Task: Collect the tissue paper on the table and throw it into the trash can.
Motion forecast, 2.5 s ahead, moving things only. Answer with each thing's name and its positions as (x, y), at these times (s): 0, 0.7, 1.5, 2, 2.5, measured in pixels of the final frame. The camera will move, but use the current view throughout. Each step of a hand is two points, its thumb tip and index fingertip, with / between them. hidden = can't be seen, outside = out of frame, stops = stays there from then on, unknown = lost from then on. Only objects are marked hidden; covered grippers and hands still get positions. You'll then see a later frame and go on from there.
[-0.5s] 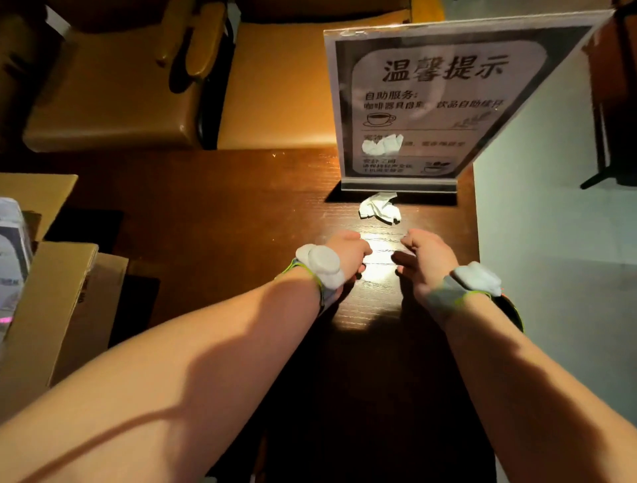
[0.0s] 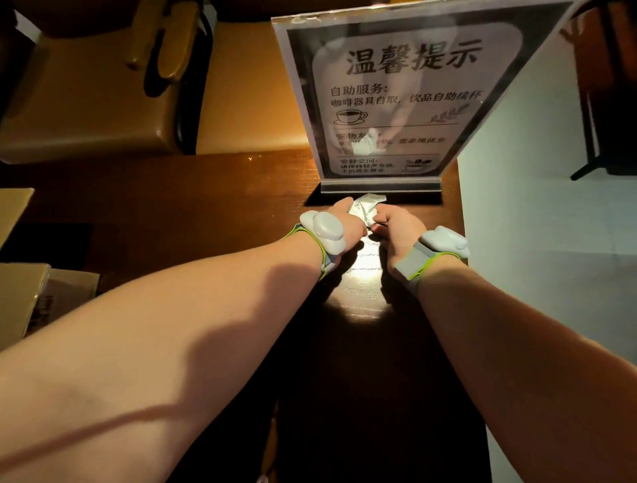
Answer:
crumpled white tissue: (367, 208) (406, 251) (558, 326) (570, 361) (534, 352)
left hand: (365, 230)/(355, 200) (395, 283)/(392, 249) (546, 354)/(548, 333) (576, 379)/(545, 359) (531, 374)/(518, 358)
right hand: (374, 214)/(373, 214) (400, 261)/(391, 260) (543, 333)/(519, 323) (549, 370)/(553, 366) (533, 360)/(519, 353)

